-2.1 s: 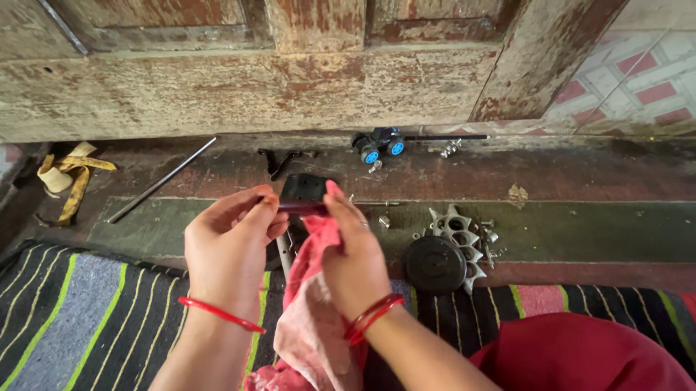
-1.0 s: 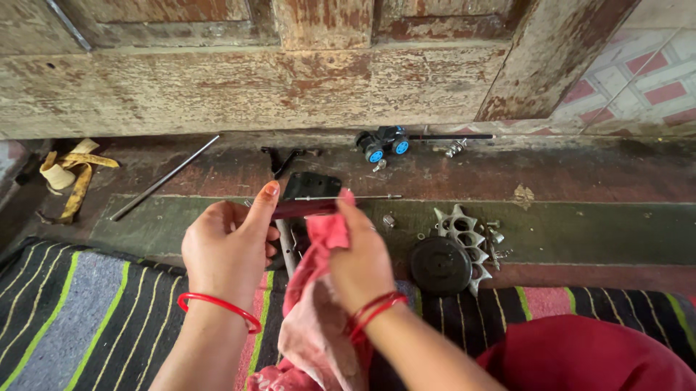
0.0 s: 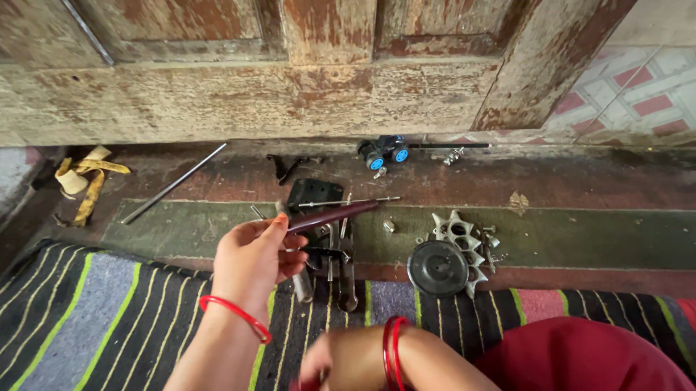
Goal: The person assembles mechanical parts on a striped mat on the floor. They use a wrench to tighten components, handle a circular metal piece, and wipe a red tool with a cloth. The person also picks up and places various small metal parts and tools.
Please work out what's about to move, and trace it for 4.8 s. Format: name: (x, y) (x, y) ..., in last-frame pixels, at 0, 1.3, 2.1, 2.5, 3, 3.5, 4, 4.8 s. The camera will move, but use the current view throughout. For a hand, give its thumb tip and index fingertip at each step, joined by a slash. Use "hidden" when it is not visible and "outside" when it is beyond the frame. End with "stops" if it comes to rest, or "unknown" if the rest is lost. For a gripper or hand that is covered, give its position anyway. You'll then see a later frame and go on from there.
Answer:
maroon tube: (329, 215) (320, 213) (314, 218) (327, 211) (328, 213) (336, 207) (287, 197) (314, 205)
red cloth: (304, 384) (319, 331) (332, 309) (317, 328) (318, 336) (308, 297) (320, 302) (324, 328)
left hand: (280, 217)/(285, 226) (274, 217)/(258, 226) (280, 217)/(268, 244) (275, 218)/(278, 265) (289, 234)/(274, 231) (279, 213)/(272, 202) (263, 194)/(255, 165) (307, 186)/(285, 151)
right hand: outside/(306, 390) (343, 331)/(336, 324) (337, 244)/(338, 226) (318, 254)/(313, 218) (307, 255)/(304, 220) (303, 242)/(294, 205) (321, 230)/(318, 222) (335, 248)/(328, 234)

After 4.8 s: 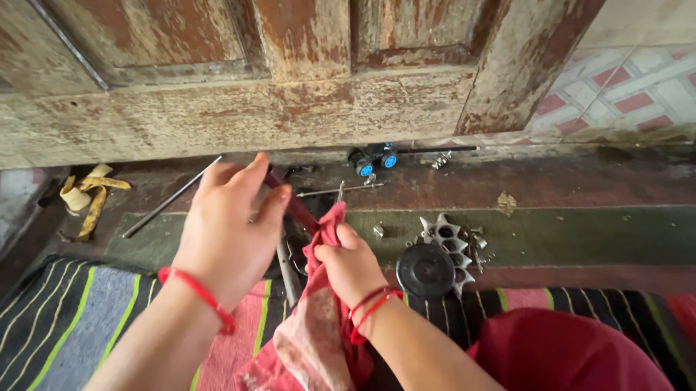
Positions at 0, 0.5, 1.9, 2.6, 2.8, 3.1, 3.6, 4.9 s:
maroon tube: (296, 206) hidden (299, 193) (294, 172) (294, 174) (297, 203) (294, 199) (301, 204)
red cloth: (310, 326) (286, 311) (286, 294) (278, 293) (272, 290) (286, 312) (277, 311) (285, 328)
left hand: (284, 188)/(264, 156) (321, 172)/(282, 132) (285, 150)/(280, 146) (275, 157)/(282, 130) (285, 154)/(289, 145) (272, 150)/(255, 133) (265, 158)/(268, 151) (269, 163)/(273, 152)
right hand: (320, 248)/(313, 235) (297, 213)/(302, 154) (289, 235)/(308, 214) (287, 225)/(306, 179) (274, 236)/(303, 177) (304, 246)/(318, 239) (297, 246)/(312, 219) (309, 260)/(336, 237)

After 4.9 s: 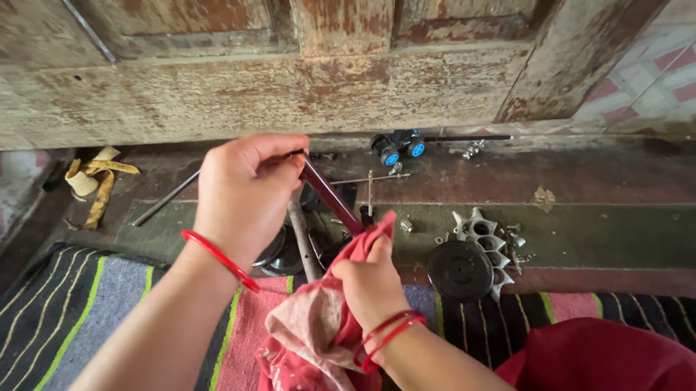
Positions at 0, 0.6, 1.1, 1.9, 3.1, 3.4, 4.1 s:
maroon tube: (329, 198) (325, 207) (326, 232) (332, 201) stops
red cloth: (315, 331) (314, 348) stops
black round disc: (459, 270) (459, 270) (421, 259) (363, 241) (310, 224) stops
spiked metal piece with holes: (485, 241) (485, 241) (485, 241) (485, 241) hidden hidden (313, 216)
left hand: (302, 156)/(306, 143) (285, 197)/(270, 206) (333, 273)/(311, 282) (362, 281)/(330, 253) (376, 264)/(356, 225) (392, 249)/(369, 208) (316, 222)/(288, 212)
right hand: (340, 260)/(367, 235) (352, 272)/(368, 267) (447, 282)/(441, 245) (379, 251)/(368, 212) (436, 237)/(430, 232) (440, 219)/(428, 207) (422, 227)/(436, 215)

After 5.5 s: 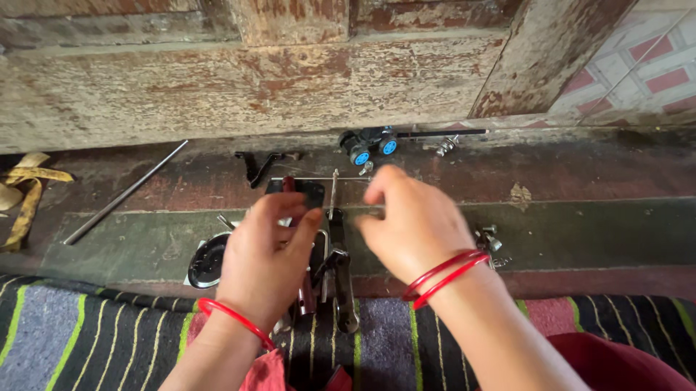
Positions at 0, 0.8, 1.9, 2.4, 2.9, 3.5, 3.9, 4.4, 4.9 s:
small black bracket: (453, 219) (453, 219) (453, 219) (453, 219) (453, 219) (453, 219) (424, 217) (386, 215) (343, 212)
left hand: (318, 216)/(299, 200) (246, 247)/(250, 217) (319, 230)/(316, 211) (290, 231)/(282, 216) (257, 241)/(258, 224) (281, 209)/(296, 207) (254, 223)/(255, 215) (269, 237)/(264, 222) (328, 215)/(330, 212)
right hand: (363, 218)/(377, 200) (399, 248)/(401, 228) (386, 246)/(388, 243) (389, 275)/(419, 253) (397, 260)/(397, 251) (291, 229)/(298, 206) (389, 233)/(404, 194) (410, 227)/(405, 219) (342, 218)/(337, 200)

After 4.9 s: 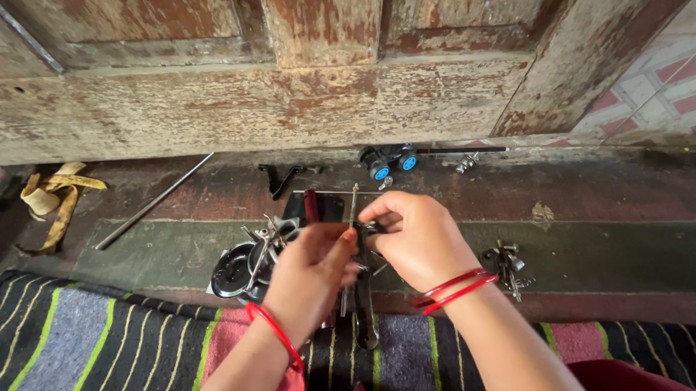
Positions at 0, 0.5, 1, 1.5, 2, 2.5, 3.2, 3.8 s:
small silver socket: (388, 251) (382, 256) (375, 260) (370, 246) (363, 229) hidden hidden hidden
thin metal pin: (381, 268) (372, 271) (365, 274) (357, 276) (360, 276) (363, 289) hidden hidden
small black bracket: (368, 230) (281, 237) (283, 243) stops
left hand: (354, 233)/(354, 230) (290, 245)/(272, 231) (289, 258)/(272, 233) (346, 231)/(363, 251) (344, 250)/(356, 259) (342, 267)/(342, 251) (368, 282)/(348, 246) (371, 277)/(342, 233)
right hand: (367, 236)/(362, 218) (380, 273)/(377, 240) (382, 269)/(384, 261) (354, 245)/(345, 240) (357, 237)/(355, 239) (369, 243)/(365, 243) (386, 265)/(376, 245) (487, 250)/(487, 236)

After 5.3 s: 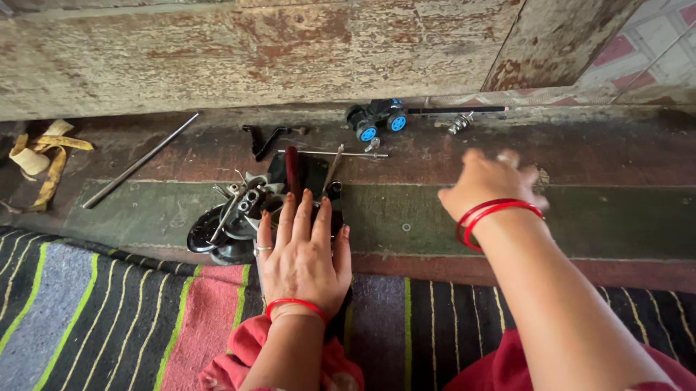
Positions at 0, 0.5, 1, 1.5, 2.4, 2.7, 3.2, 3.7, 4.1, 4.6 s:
long silver bolt: (472, 248) (472, 248) (472, 248) (472, 248) (472, 248) (472, 248) (472, 248) (426, 216) (350, 202) (325, 226)
left hand: (342, 229)/(322, 197) (340, 231)/(319, 201) (346, 231)/(307, 186) (342, 228)/(316, 208) (343, 229)/(319, 208) (344, 229)/(319, 209) (343, 229)/(318, 209) (342, 228)/(318, 208) (340, 233)/(306, 193) (351, 243)/(303, 187)
right hand: (440, 200)/(467, 164) (457, 206)/(461, 202) (373, 203)/(368, 189) (403, 188)/(412, 174) (439, 213)/(448, 210) (438, 207)/(450, 205) (414, 216)/(436, 206) (415, 204)/(420, 200) (349, 194)/(347, 186) (324, 204)/(321, 199)

